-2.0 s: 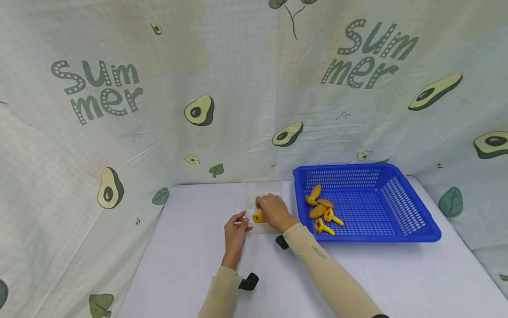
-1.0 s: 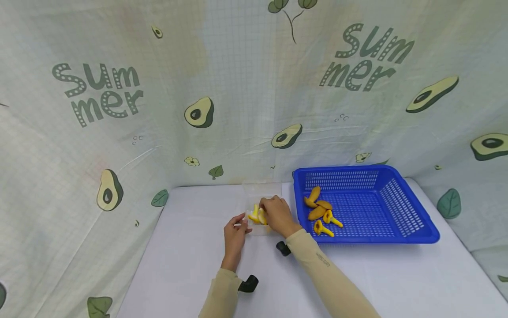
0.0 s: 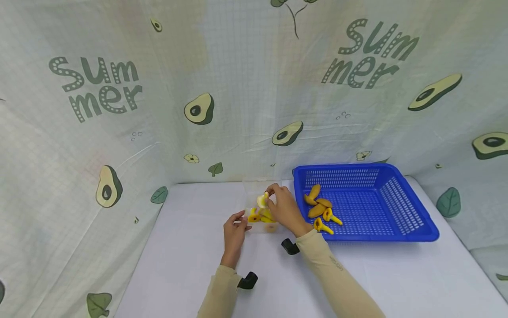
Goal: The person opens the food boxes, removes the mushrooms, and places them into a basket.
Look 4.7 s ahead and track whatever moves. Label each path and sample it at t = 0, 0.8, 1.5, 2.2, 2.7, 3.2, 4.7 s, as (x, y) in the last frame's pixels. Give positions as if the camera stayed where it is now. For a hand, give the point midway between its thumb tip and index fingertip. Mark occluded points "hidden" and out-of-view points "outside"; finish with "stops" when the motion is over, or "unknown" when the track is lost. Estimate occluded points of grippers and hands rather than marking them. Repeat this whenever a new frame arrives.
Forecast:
yellow toy mushroom: (263, 201) (300, 198) (310, 201) (313, 212) stops
right hand: (267, 198) (300, 199) (315, 204) (315, 208) (303, 208) (273, 210) (273, 216)

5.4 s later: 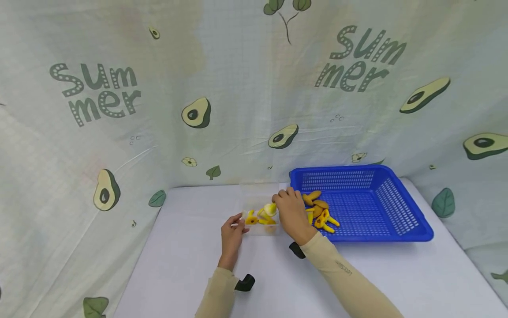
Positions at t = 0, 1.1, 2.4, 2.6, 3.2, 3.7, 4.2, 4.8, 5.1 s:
yellow toy mushroom with white cap: (270, 209) (319, 198) (306, 189) stops
pair of yellow toy mushrooms: (252, 218) (252, 218) (252, 218) (252, 218) (252, 218) (252, 218) (251, 220) (256, 212) (271, 204)
right hand: (279, 206) (331, 197) (294, 202) (279, 208) (258, 218) (253, 221) (251, 222) (257, 214) (274, 208)

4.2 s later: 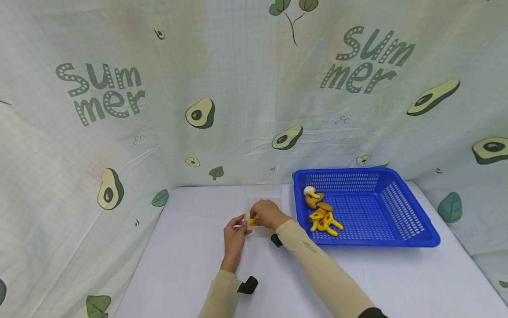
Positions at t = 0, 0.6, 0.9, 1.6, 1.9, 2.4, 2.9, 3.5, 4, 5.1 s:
pair of yellow toy mushrooms: (253, 221) (259, 213) (274, 205) (316, 204) (315, 210) stops
pair of yellow toy mushrooms: (267, 217) (267, 217) (267, 217) (267, 217) (267, 217) (267, 217) (267, 217) (267, 218) (266, 220) (282, 209)
right hand: (253, 224) (260, 215) (277, 209) (321, 209) (319, 205) (312, 207) (279, 215) (268, 224) (269, 224) (289, 215)

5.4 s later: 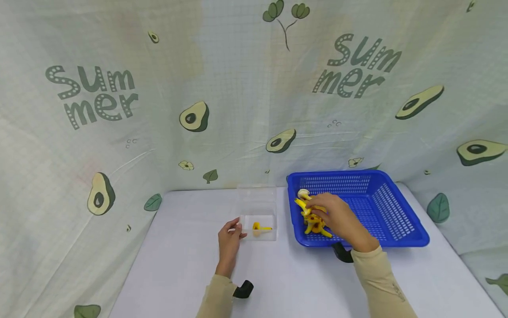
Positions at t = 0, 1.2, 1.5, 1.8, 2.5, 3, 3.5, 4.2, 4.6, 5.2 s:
pair of yellow toy mushrooms: (304, 208) (318, 223) (316, 227) (311, 234) stops
yellow toy mushroom: (260, 228) (260, 228) (260, 228) (260, 228) (260, 228) (260, 228) (260, 228) (251, 228) (252, 229) (269, 216)
right hand: (312, 214) (329, 227) (326, 230) (324, 229) (291, 222) (261, 223) (254, 225) (256, 228) (257, 227) (276, 214)

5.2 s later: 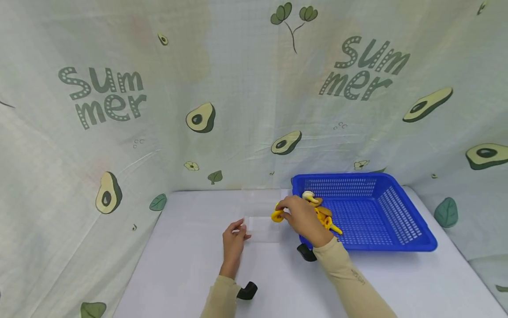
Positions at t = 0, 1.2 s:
yellow toy mushroom: (278, 216) (313, 203)
right hand: (281, 216) (320, 206)

